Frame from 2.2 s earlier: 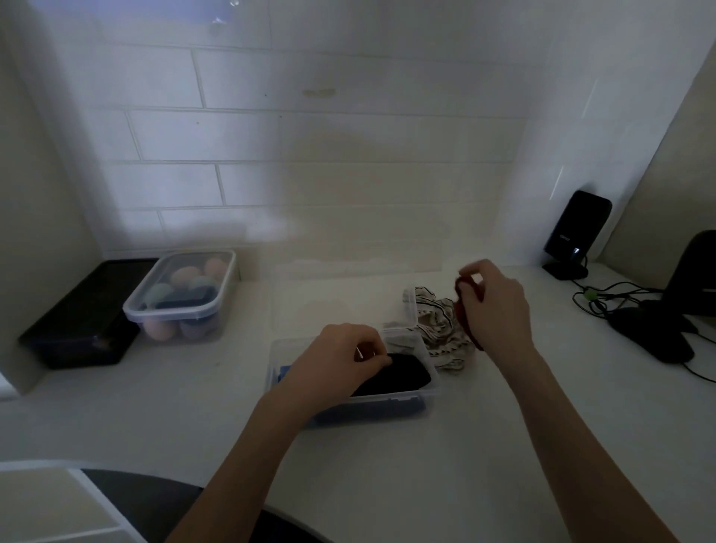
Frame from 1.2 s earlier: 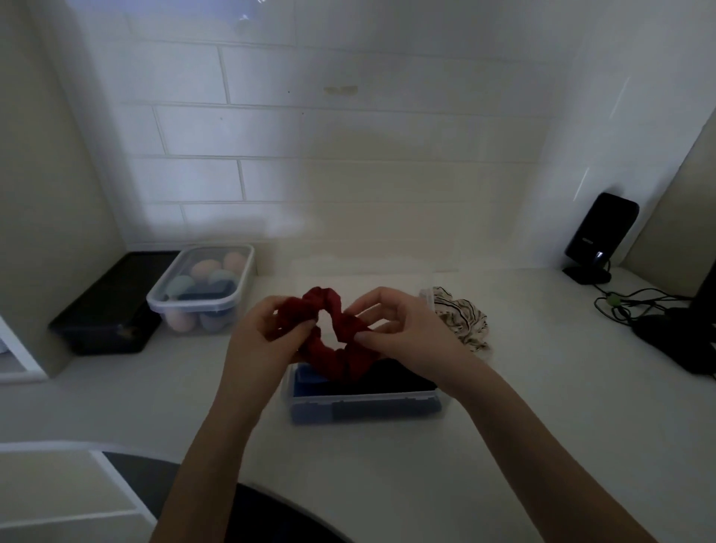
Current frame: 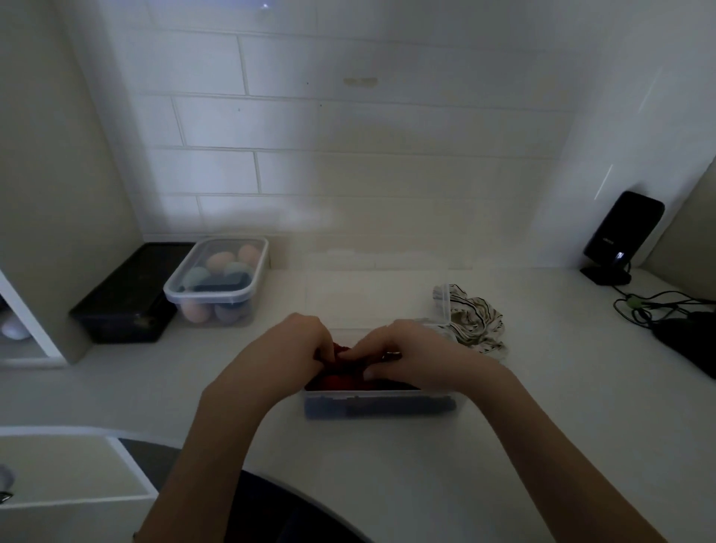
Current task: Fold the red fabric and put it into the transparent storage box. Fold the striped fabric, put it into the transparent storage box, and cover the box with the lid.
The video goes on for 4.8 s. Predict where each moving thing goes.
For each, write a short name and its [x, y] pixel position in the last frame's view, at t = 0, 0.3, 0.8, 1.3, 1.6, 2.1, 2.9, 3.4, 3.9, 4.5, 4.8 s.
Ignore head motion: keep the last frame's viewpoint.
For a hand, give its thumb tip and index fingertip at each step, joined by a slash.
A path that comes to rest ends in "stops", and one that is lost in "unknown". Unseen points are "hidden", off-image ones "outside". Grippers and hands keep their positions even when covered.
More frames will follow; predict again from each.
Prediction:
red fabric scrunchie: [341, 371] [341, 373] [343, 374] [349, 371] [357, 373] stops
striped cream fabric: [472, 324] [472, 324] [472, 324] [472, 324] [472, 324] [473, 330] [479, 316] [410, 290] [420, 294] [403, 303] [407, 307]
left hand: [329, 352]/[342, 351] [336, 352]/[346, 352] [342, 359]/[347, 357] [347, 372]/[351, 361] [346, 369]/[358, 367] [351, 317]/[368, 316] [430, 299]/[445, 313] [423, 286]/[399, 236] [405, 296]/[418, 288] [385, 294]/[376, 260] [377, 300]/[374, 261]
right hand: [363, 372]/[337, 351] [354, 371]/[344, 356] [348, 384]/[350, 367] [353, 379]/[357, 367] [448, 284]/[434, 274] [461, 322]/[466, 323] [455, 250]/[460, 244] [404, 309]/[402, 299] [435, 275]/[424, 259] [418, 282]/[405, 271] [433, 297]/[430, 270]

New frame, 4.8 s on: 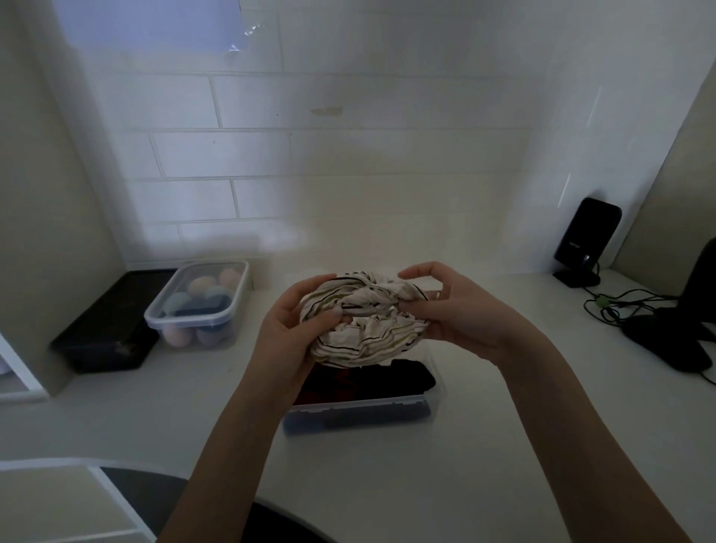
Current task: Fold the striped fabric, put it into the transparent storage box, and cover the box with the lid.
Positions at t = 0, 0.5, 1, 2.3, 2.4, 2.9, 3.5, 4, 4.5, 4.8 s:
striped cream fabric: [364, 319] [384, 365] [388, 369] [380, 374] [380, 376] [375, 375] [359, 376] [361, 377] [375, 370] [374, 373]
left hand: [345, 315]/[340, 277] [359, 342]/[369, 334] [374, 372]/[375, 360] [375, 383]/[385, 348] [373, 386]/[386, 355] [350, 390]/[371, 356] [331, 380]/[343, 361] [344, 388]/[355, 353] [343, 379]/[352, 347] [339, 376]/[343, 367]
right hand: [400, 308]/[397, 283] [399, 348]/[437, 351] [389, 363]/[373, 343] [389, 383]/[381, 347] [388, 382]/[383, 354] [405, 385]/[384, 345] [366, 389]/[339, 344] [383, 384]/[380, 372] [406, 366]/[403, 349] [426, 350]/[407, 351]

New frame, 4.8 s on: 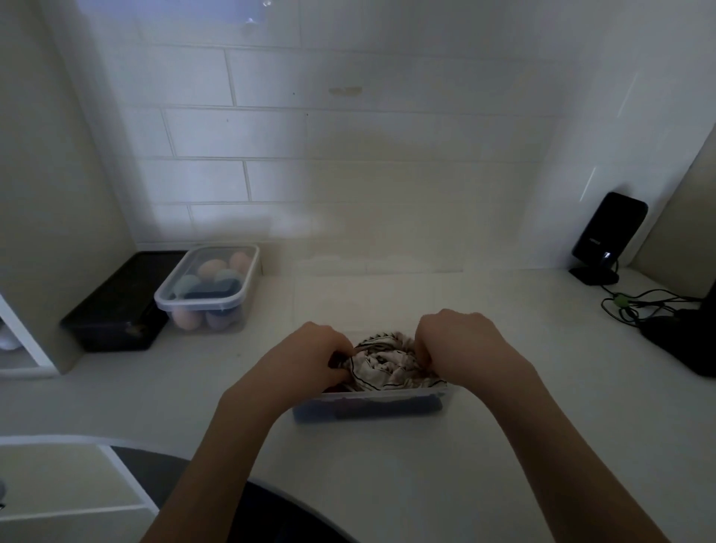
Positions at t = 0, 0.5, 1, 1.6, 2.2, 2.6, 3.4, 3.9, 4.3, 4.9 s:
red fabric scrunchie: [316, 379] [316, 379] [316, 379] [316, 379] [306, 385] [326, 330] [321, 325] [317, 324] [290, 287] [276, 254]
striped cream fabric: [386, 364] [386, 362] [386, 362] [386, 362] [384, 362] [384, 318] [377, 318] [372, 316] [347, 291] [331, 266]
transparent storage box with hinged lid: [370, 390] [370, 390] [371, 389] [371, 387] [372, 380] [368, 337] [365, 341] [358, 327] [342, 304] [320, 277]
left hand: [349, 366]/[354, 357] [295, 296]/[298, 268] [257, 278]/[295, 325] [339, 392]/[358, 360] [342, 421]/[365, 352] [341, 347]/[321, 299] [351, 353]/[330, 298] [333, 345]/[299, 298] [310, 320]/[293, 292] [285, 300]/[292, 278]
right hand: [440, 343]/[419, 343] [418, 304]/[439, 292] [440, 251]/[431, 307] [399, 379]/[391, 332] [410, 401]/[380, 331] [415, 292]/[408, 306] [407, 300]/[417, 320] [403, 313]/[404, 296] [381, 310]/[388, 286] [357, 285]/[363, 266]

